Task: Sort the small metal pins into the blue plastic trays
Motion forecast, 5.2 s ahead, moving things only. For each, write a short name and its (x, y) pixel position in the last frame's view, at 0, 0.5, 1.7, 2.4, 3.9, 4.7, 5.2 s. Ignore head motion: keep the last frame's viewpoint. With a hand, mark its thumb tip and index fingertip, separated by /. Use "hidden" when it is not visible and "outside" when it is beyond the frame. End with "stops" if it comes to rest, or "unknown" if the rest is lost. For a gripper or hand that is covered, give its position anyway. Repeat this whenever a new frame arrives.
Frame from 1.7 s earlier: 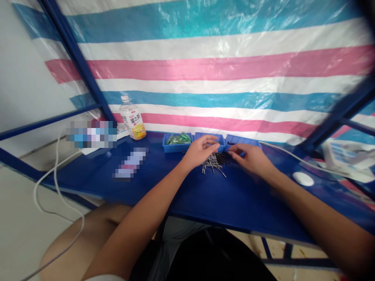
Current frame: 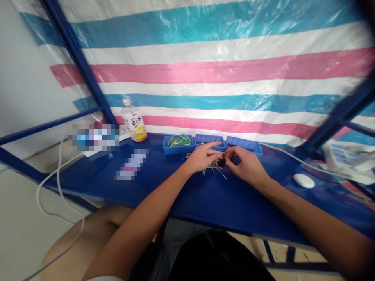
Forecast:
left hand: (220, 157)/(224, 144) (223, 155)/(226, 152) (221, 156)/(218, 151) (216, 143)/(216, 143) (221, 151)/(222, 154) (225, 161)/(226, 151) (220, 155)/(218, 142)
right hand: (227, 159)/(226, 156) (229, 154)/(228, 152) (222, 158)/(221, 158) (230, 147)/(229, 153) (226, 164)/(225, 156) (225, 156)/(229, 148) (224, 159)/(224, 153)

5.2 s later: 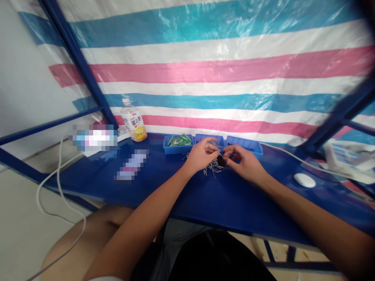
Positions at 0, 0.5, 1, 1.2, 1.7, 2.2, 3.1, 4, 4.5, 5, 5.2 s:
left hand: (220, 154)/(218, 142) (223, 156)/(225, 151) (220, 155)/(222, 150) (220, 156)/(215, 151) (221, 157)/(217, 151) (212, 145)/(212, 138) (215, 147)/(215, 140) (222, 154)/(224, 157) (219, 153)/(226, 150) (218, 153)/(215, 140) (219, 154)/(218, 144)
right hand: (224, 158)/(224, 152) (228, 156)/(226, 151) (221, 160)/(222, 156) (225, 155)/(224, 150) (223, 158)/(222, 161) (226, 155)/(226, 158) (217, 163)/(214, 164) (223, 159)/(223, 149) (222, 157)/(223, 154) (225, 154)/(223, 147) (223, 157)/(219, 150)

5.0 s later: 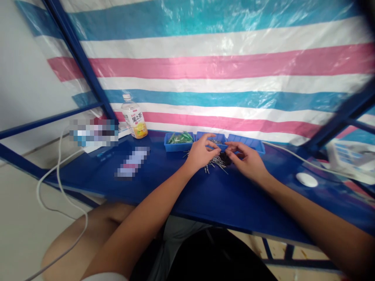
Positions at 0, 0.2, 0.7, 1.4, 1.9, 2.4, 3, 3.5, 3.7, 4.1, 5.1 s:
left hand: (220, 151)/(217, 138) (220, 153)/(219, 142) (219, 155)/(223, 144) (222, 145)/(219, 136) (221, 145)/(219, 137) (221, 147)/(221, 140) (221, 153)/(225, 151) (225, 154)/(226, 145) (223, 153)/(228, 150) (220, 153)/(223, 150) (222, 152)/(222, 138)
right hand: (227, 152)/(224, 146) (225, 155)/(221, 148) (224, 157)/(219, 152) (232, 144)/(230, 147) (226, 158)/(225, 156) (229, 157)/(227, 157) (225, 155)/(225, 155) (227, 156)/(226, 150) (225, 153)/(226, 152) (224, 155)/(223, 153) (226, 150)/(226, 152)

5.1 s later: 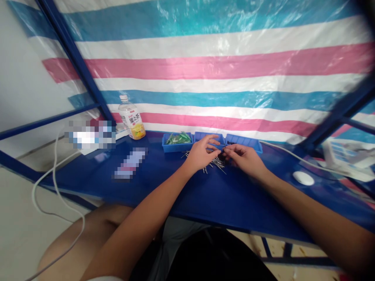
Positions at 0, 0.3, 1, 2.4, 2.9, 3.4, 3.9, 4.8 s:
left hand: (220, 152)/(220, 138) (215, 148)/(216, 137) (216, 148)/(217, 140) (224, 153)/(223, 153) (222, 152)/(224, 148) stops
right hand: (224, 150)/(224, 152) (233, 142)/(232, 150) (221, 162)/(217, 162) (224, 155)/(227, 151) (228, 152)/(227, 148) (224, 153)/(224, 147) (224, 151)/(227, 152) (221, 156)/(225, 151)

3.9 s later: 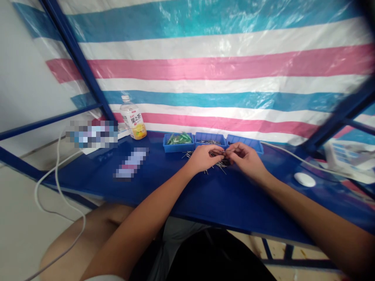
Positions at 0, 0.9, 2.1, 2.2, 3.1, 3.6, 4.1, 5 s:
thin silver metal pin: hidden hidden hidden hidden hidden hidden (218, 154) (238, 138)
left hand: (224, 158)/(225, 151) (224, 153)/(225, 149) (216, 155)/(222, 145) (217, 156)/(224, 143) (216, 149)/(219, 144) (214, 152)/(214, 147) (216, 156)/(218, 153) (217, 159)/(222, 149)
right hand: (225, 152)/(228, 152) (222, 156)/(226, 151) (223, 150)/(223, 149) (223, 150)/(224, 150) (220, 156)/(219, 146) (223, 155)/(221, 147) (222, 158)/(219, 156) (235, 142)/(238, 145)

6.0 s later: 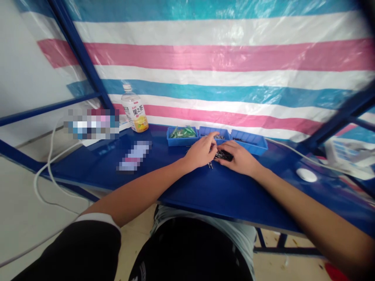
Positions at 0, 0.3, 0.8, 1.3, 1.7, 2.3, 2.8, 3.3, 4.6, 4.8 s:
left hand: (215, 147)/(222, 135) (216, 146)/(223, 131) (218, 147)/(223, 138) (221, 149)/(226, 144) (218, 147)/(218, 144) (219, 148)/(220, 140) (223, 150)/(225, 138) (222, 148)/(223, 138) (223, 150)/(230, 145) (223, 149)/(229, 145)
right hand: (218, 160)/(214, 152) (220, 155)/(217, 156) (224, 148)/(225, 145) (224, 149)/(224, 147) (225, 147)/(222, 143) (223, 151)/(223, 149) (227, 151)/(222, 144) (235, 147)/(235, 141) (229, 151)/(229, 151) (229, 151)/(230, 151)

